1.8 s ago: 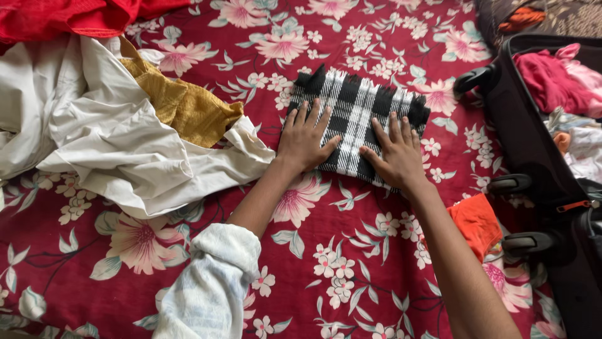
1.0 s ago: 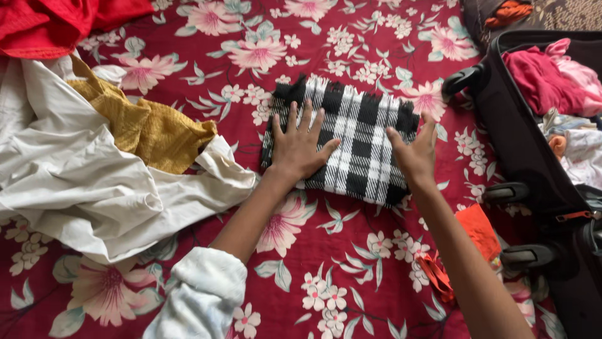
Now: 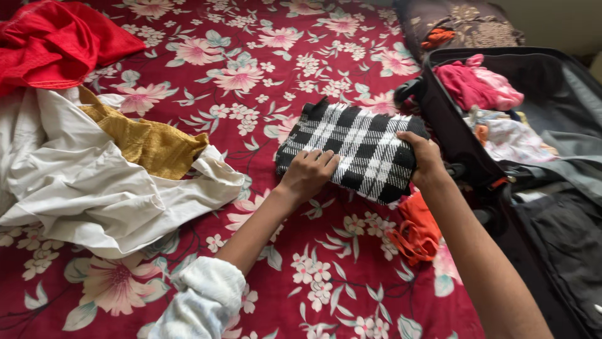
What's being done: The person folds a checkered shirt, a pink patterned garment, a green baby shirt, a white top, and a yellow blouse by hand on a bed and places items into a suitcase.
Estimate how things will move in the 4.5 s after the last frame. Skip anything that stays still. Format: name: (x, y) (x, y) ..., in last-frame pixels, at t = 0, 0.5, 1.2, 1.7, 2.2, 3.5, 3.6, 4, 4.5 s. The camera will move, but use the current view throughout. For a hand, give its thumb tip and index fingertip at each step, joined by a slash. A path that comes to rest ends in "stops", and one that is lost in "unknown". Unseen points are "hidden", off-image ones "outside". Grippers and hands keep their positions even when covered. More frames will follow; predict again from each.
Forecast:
black and white checkered cloth: (353, 151) (392, 187) (379, 209) (375, 212) stops
left hand: (326, 165)/(334, 157) (357, 185)/(360, 187) (338, 213)/(358, 200) (402, 199)/(405, 168) (399, 198)/(405, 167) (352, 214)/(353, 187) (347, 215)/(352, 190) (305, 211)/(308, 183) (230, 219)/(229, 189)
right hand: (400, 134)/(399, 132) (444, 195)/(455, 193) (434, 254)/(447, 253) (415, 225)/(433, 192) (382, 231)/(408, 191) (368, 222)/(382, 193) (356, 222)/(365, 193) (308, 216)/(307, 185) (231, 227)/(219, 189)

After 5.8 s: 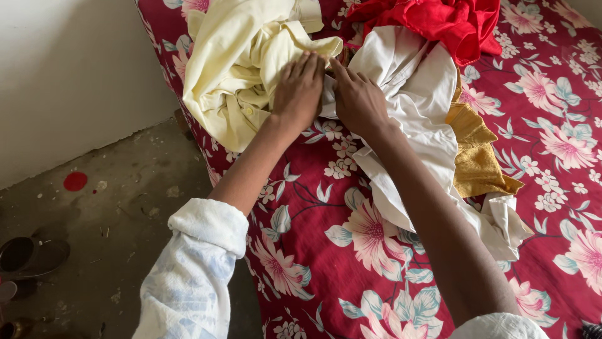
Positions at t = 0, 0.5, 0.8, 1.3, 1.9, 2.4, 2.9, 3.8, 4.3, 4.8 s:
pink paisley patterned scarf: hidden (334, 69) (344, 69) (410, 52) (526, 84) (572, 155) outside outside outside outside
white garment: (419, 122) (419, 122) (419, 122) (419, 122) (419, 122) (396, 88) (402, 71) stops
mustard yellow blouse: (473, 151) (473, 151) (473, 151) (473, 151) (473, 151) (470, 108) (456, 76) stops
left hand: (308, 81)/(320, 54) (290, 97)/(293, 66) (291, 97)/(292, 66) (299, 108)/(294, 88) (423, 178)/(422, 110) (412, 189)/(438, 165) (518, 158)/(520, 112) outside outside outside
right hand: (338, 88)/(334, 58) (334, 96)/(343, 82) (375, 80)/(377, 77) (513, 33)/(507, 41) outside outside outside outside outside (522, 219)/(545, 189)

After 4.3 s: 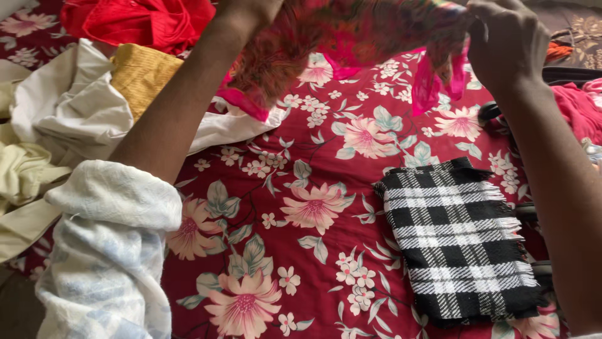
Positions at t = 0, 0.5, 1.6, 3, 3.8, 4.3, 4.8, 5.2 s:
pink paisley patterned scarf: (348, 42) (301, 89) (352, 122) (330, 84) (366, 99) (325, 164) (319, 201) (313, 200)
left hand: outside/(274, 9) outside (306, 94)/(309, 81) outside outside (169, 153)/(169, 174) (206, 235)/(197, 225) (239, 111)/(238, 104)
right hand: (474, 25)/(473, 16) (269, 153)/(272, 120) (391, 124)/(392, 96) (457, 123)/(456, 113) outside (516, 214)/(506, 213) (446, 261)/(456, 270) (391, 115)/(388, 110)

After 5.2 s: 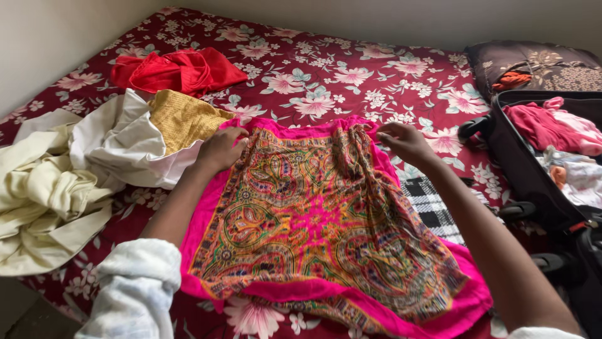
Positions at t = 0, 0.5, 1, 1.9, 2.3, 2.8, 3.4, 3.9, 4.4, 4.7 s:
pink paisley patterned scarf: (317, 218) (321, 226) (320, 230) (317, 219) (325, 231) (325, 255) (332, 266) (322, 250) (329, 250) (331, 253)
left hand: (247, 141)/(246, 135) (246, 125)/(237, 108) (224, 111)/(217, 108) (165, 133)/(156, 125) (158, 188)/(144, 183) (157, 234)/(145, 230) (253, 254)/(252, 221) (417, 201)/(402, 171) (430, 175)/(426, 173) (425, 207)/(426, 183)
right hand: (381, 137)/(377, 133) (368, 122)/(375, 107) (400, 111)/(399, 106) (497, 143)/(495, 136) (513, 206)/(508, 190) (528, 271)/(517, 260) (460, 265)/(466, 239) (445, 255)/(455, 243) (460, 241)/(454, 232) (450, 245)/(452, 232)

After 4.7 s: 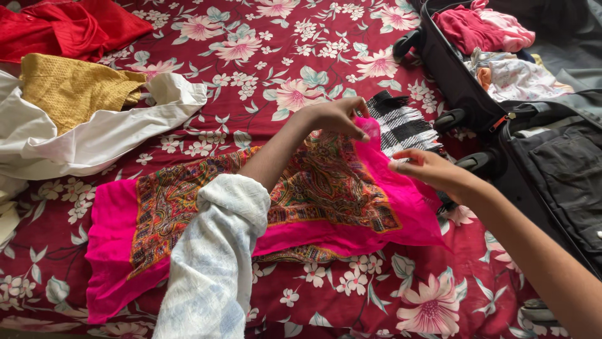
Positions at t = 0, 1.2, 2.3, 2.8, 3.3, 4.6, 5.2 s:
pink paisley patterned scarf: (282, 202) (287, 202) (175, 225) (179, 212) (178, 216) (200, 206) (229, 197)
left hand: (365, 139)/(365, 116) (368, 117)/(370, 103) (178, 109)/(186, 97) (116, 153)/(125, 142) (162, 177)/(152, 149) (158, 205)/(131, 183) (182, 168)/(186, 165)
right hand: (391, 170)/(395, 159) (419, 196)/(410, 187) (202, 216)/(195, 202) (126, 228)/(117, 213) (124, 283)/(100, 275) (258, 172)/(260, 150) (287, 161)/(282, 136)

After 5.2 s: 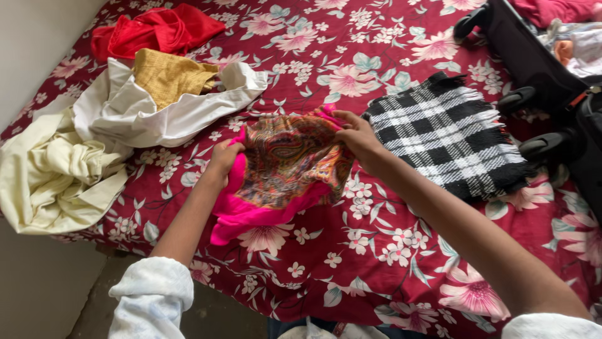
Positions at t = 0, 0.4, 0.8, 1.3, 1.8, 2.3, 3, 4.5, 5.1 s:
pink paisley patterned scarf: (282, 169) (385, 127) (427, 128) (437, 140) stops
left hand: (243, 146)/(246, 144) (335, 95)/(337, 88) (394, 86)/(396, 70) (445, 104)/(448, 74) (440, 122)/(442, 92) (438, 139)/(439, 103) (434, 143)/(438, 106) (433, 136)/(433, 108) (337, 111)/(329, 85)
right hand: (336, 136)/(331, 114) (453, 115)/(454, 90) (494, 153)/(508, 123) (479, 143)/(505, 115) (424, 182)/(436, 140) (421, 167)/(440, 127) (413, 162)/(436, 122) (425, 160)/(436, 113) (336, 132)/(332, 88)

